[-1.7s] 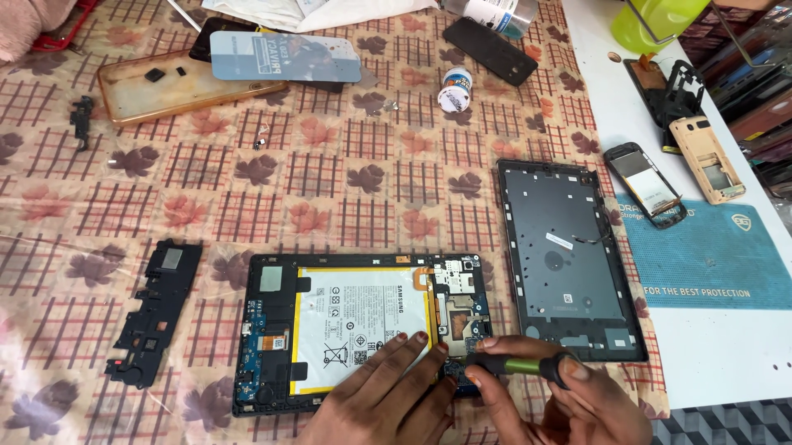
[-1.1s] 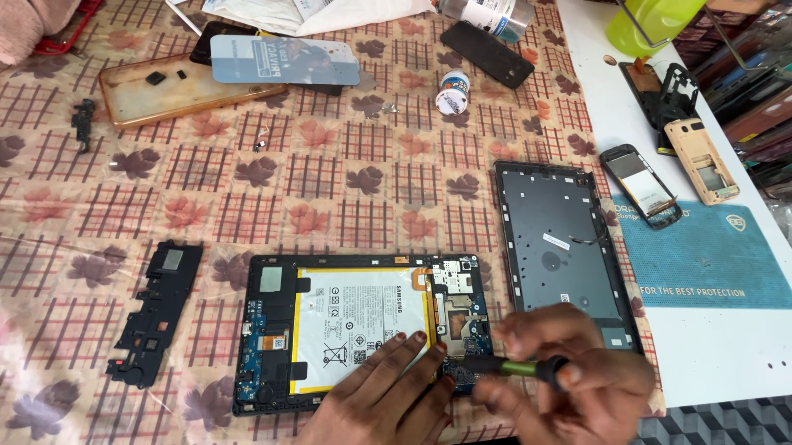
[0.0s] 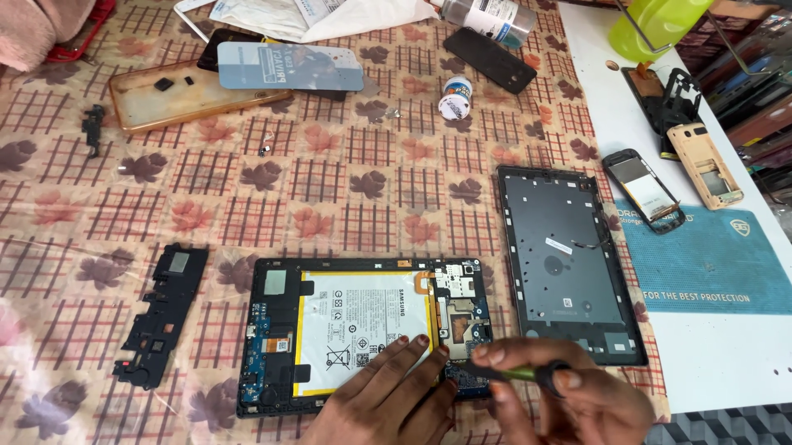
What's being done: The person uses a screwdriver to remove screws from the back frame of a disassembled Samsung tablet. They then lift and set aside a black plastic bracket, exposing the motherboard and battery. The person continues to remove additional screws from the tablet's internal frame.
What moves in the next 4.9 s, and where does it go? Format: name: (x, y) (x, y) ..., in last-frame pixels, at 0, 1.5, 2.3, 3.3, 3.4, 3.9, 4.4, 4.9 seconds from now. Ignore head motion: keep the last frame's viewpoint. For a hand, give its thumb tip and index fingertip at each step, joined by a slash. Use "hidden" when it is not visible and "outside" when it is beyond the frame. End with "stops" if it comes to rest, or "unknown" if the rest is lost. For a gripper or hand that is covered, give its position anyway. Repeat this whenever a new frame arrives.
green and black screwdriver: (512, 372) (612, 324) (622, 328) (526, 321) (526, 329) (537, 327) (537, 339) (544, 340)
right hand: (501, 389)/(547, 355) (601, 333)/(677, 327) (613, 332)/(695, 337) (504, 332)/(577, 300) (517, 337)/(567, 312) (529, 340)/(593, 312) (532, 340)/(591, 323) (544, 347)/(604, 328)

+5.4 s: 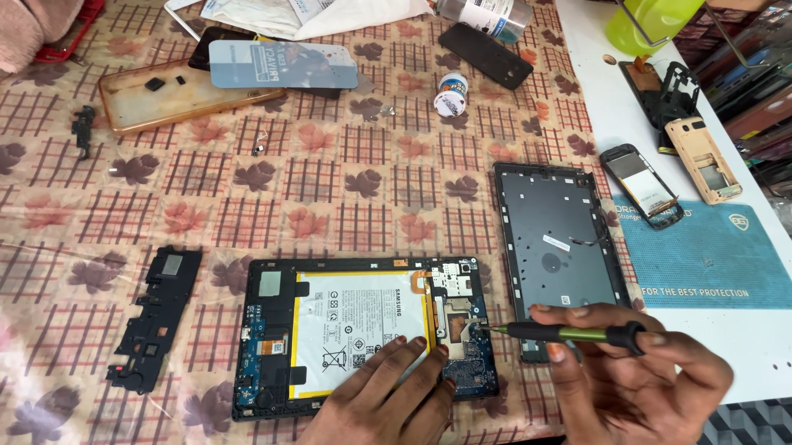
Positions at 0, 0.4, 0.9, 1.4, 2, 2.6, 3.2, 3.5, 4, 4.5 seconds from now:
green and black screwdriver: (569, 333) (609, 303) (612, 303) (622, 305) (653, 332) (648, 378) (616, 398) (648, 398) (577, 344) (577, 358)
left hand: (439, 402)/(438, 392) (441, 402)/(438, 392) (441, 400)/(438, 391) (441, 401)/(437, 391) (444, 406)/(437, 391) (441, 403)/(437, 391) (440, 404)/(437, 385) (441, 408)/(437, 386) (439, 411)/(429, 416) (440, 412)/(427, 424)
right hand: (562, 344)/(636, 328) (609, 308)/(681, 317) (605, 315)/(677, 310) (617, 309)/(709, 312) (647, 338)/(737, 341) (672, 376)/(650, 356) (628, 401)/(645, 401) (653, 399)/(667, 387) (585, 338)/(678, 329) (636, 376)/(631, 343)

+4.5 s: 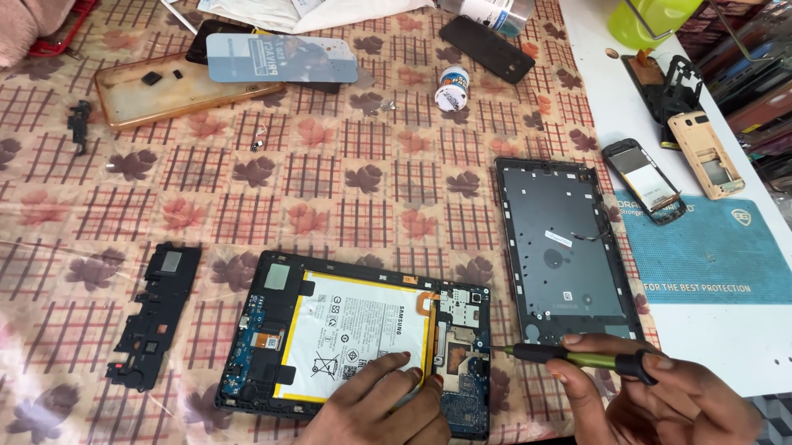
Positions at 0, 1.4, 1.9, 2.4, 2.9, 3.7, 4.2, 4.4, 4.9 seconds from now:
green and black screwdriver: (577, 357) (554, 362) (553, 345) (556, 329) (552, 332) (605, 324) (616, 299) (613, 299) (567, 297)
left hand: (440, 413)/(427, 425) (439, 423)/(432, 420) (444, 422)/(435, 416) (449, 427)/(435, 417) (461, 429)/(440, 411) (466, 430)/(439, 411) (465, 431)/(441, 411) (464, 432)/(439, 410) (443, 411)/(437, 415)
right hand: (636, 375)/(631, 342) (534, 377)/(602, 349) (559, 353)/(615, 333) (547, 344)/(618, 313) (544, 349)/(618, 324) (611, 321)/(677, 330) (620, 305)/(683, 319) (617, 306)/(680, 317) (576, 305)/(647, 304)

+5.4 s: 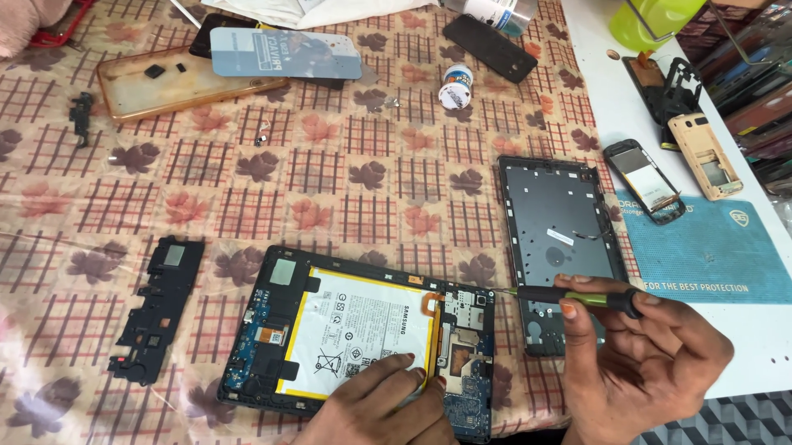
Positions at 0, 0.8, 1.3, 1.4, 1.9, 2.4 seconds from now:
right hand: (585, 298)/(649, 301) (583, 302)/(646, 305) (557, 306)/(627, 292) (540, 309)/(626, 293) (553, 309)/(632, 301) (541, 318)/(624, 298)

